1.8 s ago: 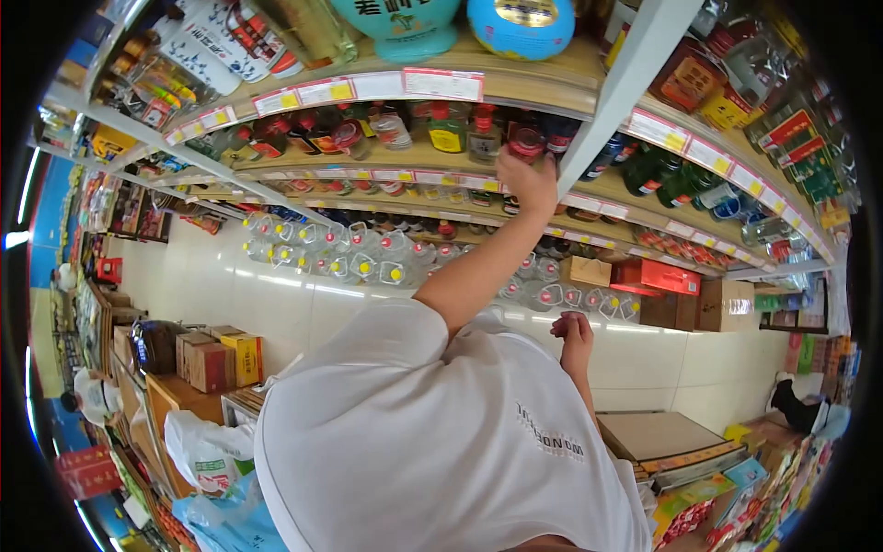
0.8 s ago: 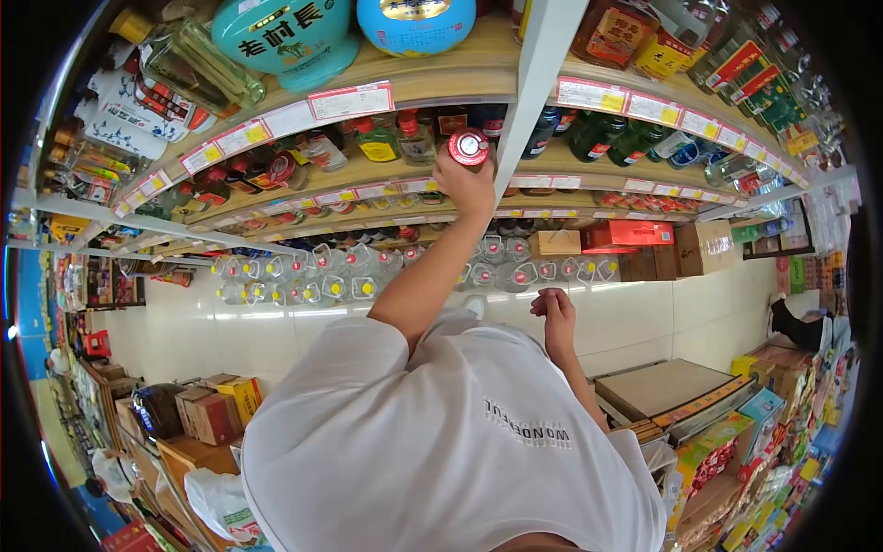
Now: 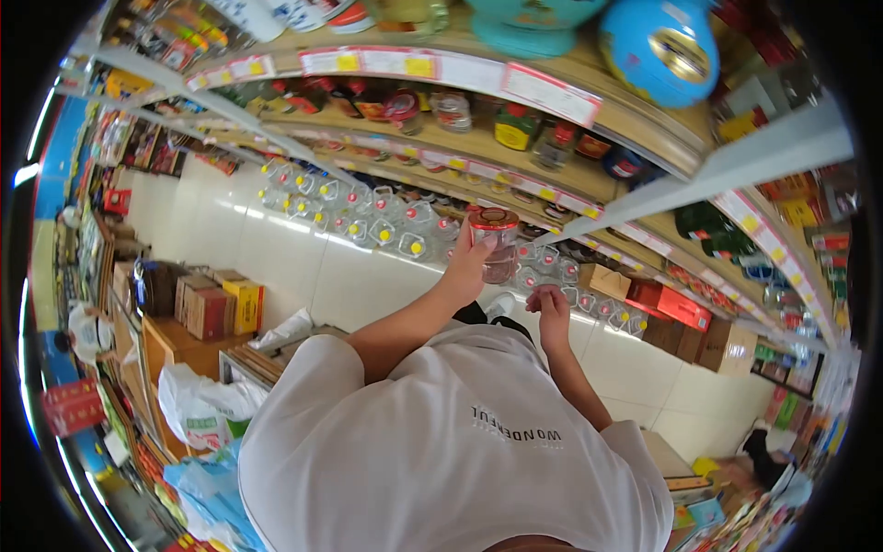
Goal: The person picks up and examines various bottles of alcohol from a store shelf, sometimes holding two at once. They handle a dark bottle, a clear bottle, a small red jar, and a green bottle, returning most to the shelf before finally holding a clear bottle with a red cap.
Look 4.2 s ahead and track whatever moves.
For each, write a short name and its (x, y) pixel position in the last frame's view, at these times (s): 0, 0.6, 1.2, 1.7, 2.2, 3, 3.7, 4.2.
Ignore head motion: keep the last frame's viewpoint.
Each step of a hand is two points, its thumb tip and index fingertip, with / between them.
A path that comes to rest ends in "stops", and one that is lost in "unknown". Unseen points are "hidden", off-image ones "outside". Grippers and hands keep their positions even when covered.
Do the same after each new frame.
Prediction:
small glass jar with red lid: (494, 241) (304, 205) (255, 188) (235, 188) (242, 146) (283, 102) stops
flat dark bottle with red label and red cap: (306, 98) (306, 98) (306, 98) (307, 96) (302, 136) (374, 248) (430, 303) (495, 295)
left hand: (492, 239)/(491, 212) (306, 196)/(315, 185) (256, 179)/(267, 172) (235, 182)/(245, 174) (254, 149)/(249, 141) (303, 104)/(291, 100) (309, 110)/(286, 100) (305, 115)/(278, 107)
right hand: (545, 288)/(534, 292) (374, 176)/(374, 178) (270, 107)/(278, 80) (275, 95)/(291, 66) (256, 145)/(265, 129) (340, 250)/(353, 241) (410, 301)/(427, 298) (494, 296)/(504, 288)

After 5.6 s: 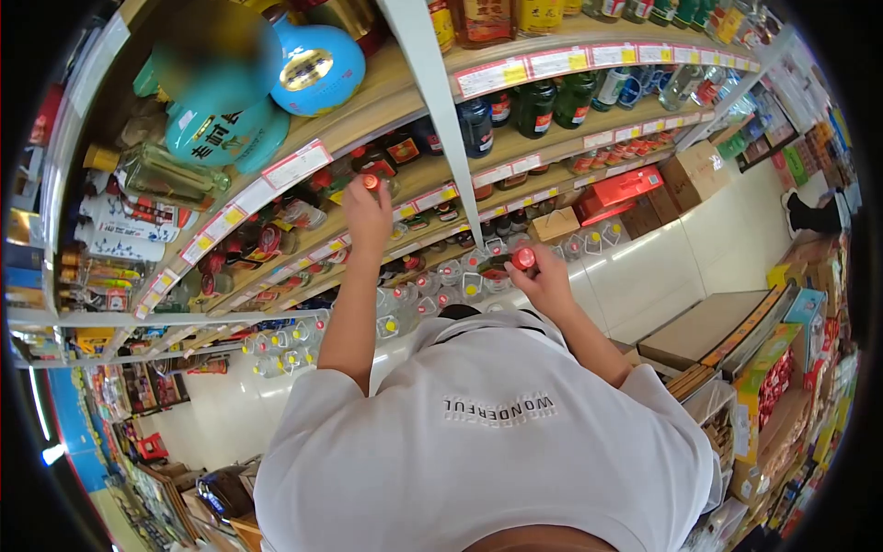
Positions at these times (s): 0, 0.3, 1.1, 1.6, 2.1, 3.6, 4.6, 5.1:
flat dark bottle with red label and red cap: (504, 265) (478, 232) (380, 175) stops
clear bottle with red cap: (378, 181) (381, 196) (344, 328) (334, 348) (359, 349) (249, 357) (250, 255) (258, 243)
dark amber bottle with orange label and red cap: (253, 251) (253, 251) (253, 251) (253, 251) (253, 251) (253, 253) (309, 329) (330, 323)
left hand: (383, 184)/(364, 176) (387, 197)/(371, 186) (293, 312)/(294, 309) (284, 340)/(286, 338) (312, 334)/(313, 333) (209, 352)/(214, 348) (229, 255)/(222, 247) (238, 236)/(229, 231)
right hand: (509, 267)/(517, 252) (475, 238)/(485, 223) (370, 171)/(378, 154) (360, 177)/(364, 149) (359, 176)/(373, 155) (235, 253)/(244, 238) (291, 331)/(307, 326) (311, 323)/(329, 321)

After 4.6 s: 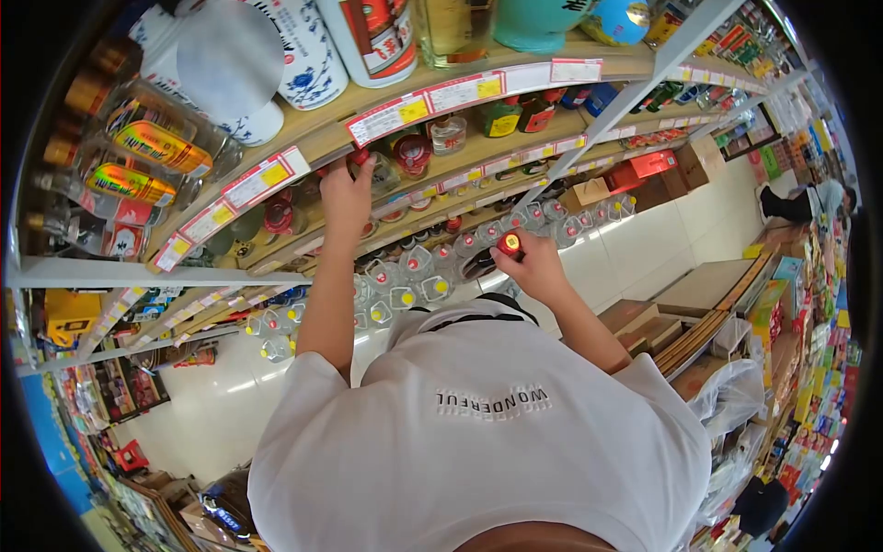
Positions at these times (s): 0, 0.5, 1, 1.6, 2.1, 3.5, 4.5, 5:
dark amber bottle with orange label and red cap: (491, 257) (515, 248) (517, 235) (496, 240) (461, 235) (586, 131) (560, 107) (562, 106)
dark amber bottle with orange label and red cap: hidden hidden hidden (338, 182) (336, 189) (554, 226) (526, 225) (514, 231)
left hand: (373, 158)/(354, 149) (372, 141)/(355, 134) (371, 153)/(357, 140) (340, 180)/(314, 173) (350, 192)/(331, 187) (558, 197)/(543, 194) (523, 194)/(509, 191) (507, 205)/(495, 204)
right hand: (494, 253)/(510, 247) (519, 243)/(534, 241) (522, 228)/(533, 227) (494, 218)/(507, 209) (467, 188)/(462, 193) (604, 116)/(607, 115) (569, 93)/(578, 81) (571, 92)/(580, 81)

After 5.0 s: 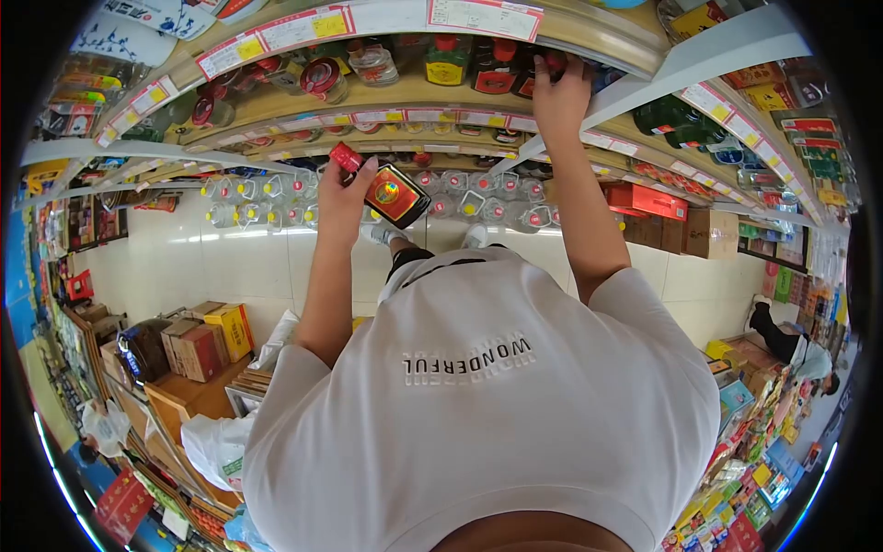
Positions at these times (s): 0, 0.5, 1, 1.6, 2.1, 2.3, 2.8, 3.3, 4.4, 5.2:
flat dark bottle with red label and red cap: (495, 70) (495, 70) (493, 74) (537, 157) (584, 194) (583, 198) (575, 193) (574, 193) (572, 169) (505, 88)
dark amber bottle with orange label and red cap: (389, 192) (393, 180) (391, 181) (439, 112) (507, 83) (511, 83) (523, 84) (520, 85) (481, 95) (383, 129)
left hand: (370, 162)/(365, 157) (375, 148)/(369, 147) (371, 154)/(364, 146) (439, 92)/(424, 81) (522, 73)/(500, 58) (523, 72)/(501, 59) (531, 75)/(511, 41) (524, 86)/(501, 55) (483, 103)/(459, 82) (383, 134)/(353, 122)
right hand: (537, 60)/(561, 52) (535, 78)/(560, 61) (486, 59)/(509, 51) (558, 153)/(576, 154) (591, 194)/(601, 196) (594, 196)/(602, 202) (586, 192)/(595, 194) (583, 191)/(593, 195) (578, 163)/(583, 172) (511, 70)/(529, 71)

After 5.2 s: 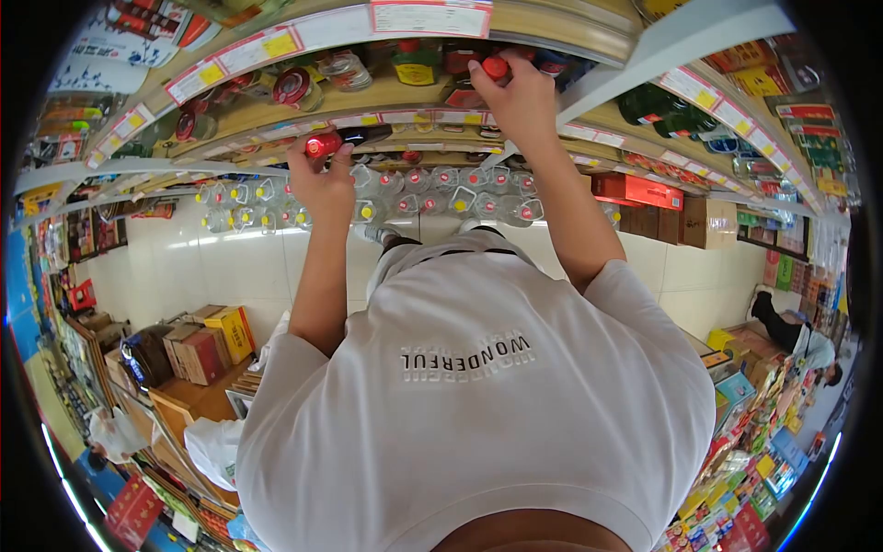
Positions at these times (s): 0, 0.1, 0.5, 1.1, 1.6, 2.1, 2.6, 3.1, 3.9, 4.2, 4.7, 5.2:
flat dark bottle with red label and red cap: (473, 86) (469, 81) (463, 70) stops
dark amber bottle with orange label and red cap: (349, 138) (339, 143) (328, 143) (330, 165) (287, 187) (241, 191) (292, 101) (330, 74) (335, 76) (337, 74) (326, 73) (326, 73)
small clear bottle with gold cap: (345, 70) (345, 70) (345, 70) (345, 70) (345, 70) (341, 75) (378, 118) (415, 120) (430, 107) (434, 109) (440, 116) (436, 124)
green bottle with yellow label and red cap: (415, 65) (415, 65) (415, 65) (415, 65) (415, 65) (415, 65) (415, 65) (415, 65) (415, 65) (415, 65) (414, 65) (391, 82)
left hand: (350, 142)/(320, 133) (337, 148)/(308, 141) (318, 148)/(294, 140) (321, 171)/(294, 165) (276, 194)/(252, 187) (225, 197)/(209, 187) (281, 102)/(263, 83) (338, 70)/(315, 51) (337, 63)/(308, 49) (339, 68)/(303, 55) (427, 73)/(396, 45) (386, 95)/(380, 74)
right hand: (474, 68)/(495, 66) (467, 62)/(486, 56) (457, 48)/(476, 34) (447, 62)/(482, 46) (328, 85)/(354, 64) (310, 64)/(325, 46) (357, 111)/(381, 113) (403, 110)/(433, 111) (431, 93)/(454, 95) (438, 96)/(461, 95) (441, 104)/(464, 103) (437, 114)/(459, 111)

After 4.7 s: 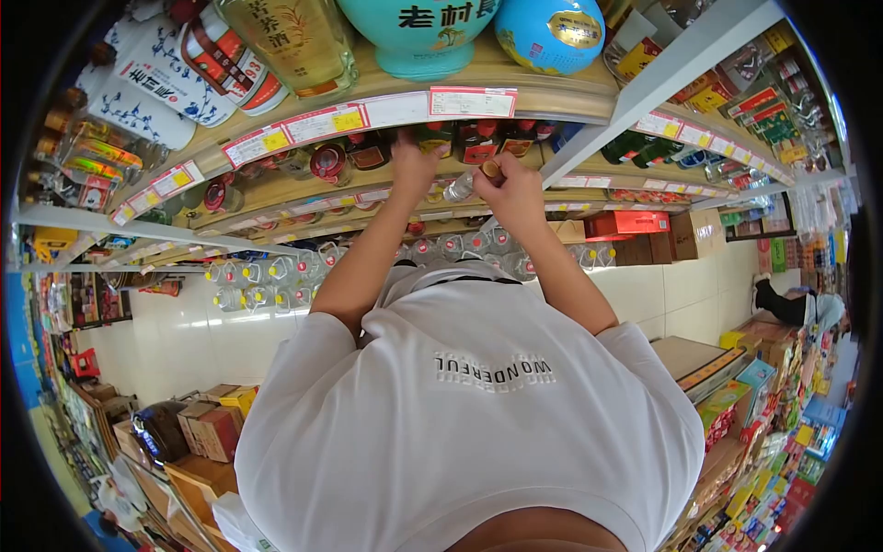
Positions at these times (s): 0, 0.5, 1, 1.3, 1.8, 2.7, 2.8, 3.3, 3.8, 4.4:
small clear bottle with gold cap: (468, 184) (464, 191) (426, 145) stops
green bottle with yellow label and red cap: (435, 141) (421, 157) (330, 228) (299, 250) (273, 266) (235, 318) (235, 318) (263, 255) (319, 174) (332, 164)
small glass jar with red lid: (330, 163) (330, 163) (330, 163) (330, 163) (330, 163) (329, 161) (326, 162) (329, 202) (414, 260) (400, 245)
left hand: (446, 147)/(417, 123) (416, 169)/(410, 149) (333, 237)/(315, 220) (302, 257)/(282, 246) (276, 274)/(257, 261) (238, 325)/(223, 316) (239, 325)/(225, 316) (265, 265)/(246, 245) (322, 185)/(305, 171) (335, 172)/(314, 161)
right hand: (474, 173)/(490, 171) (469, 182)/(485, 178) (424, 134)/(440, 122) (426, 132)/(440, 115) (422, 127)/(442, 119) (307, 180)/(342, 145) (304, 181)/(337, 147) (303, 224)/(337, 184) (385, 272)/(424, 244) (376, 260)/(404, 223)

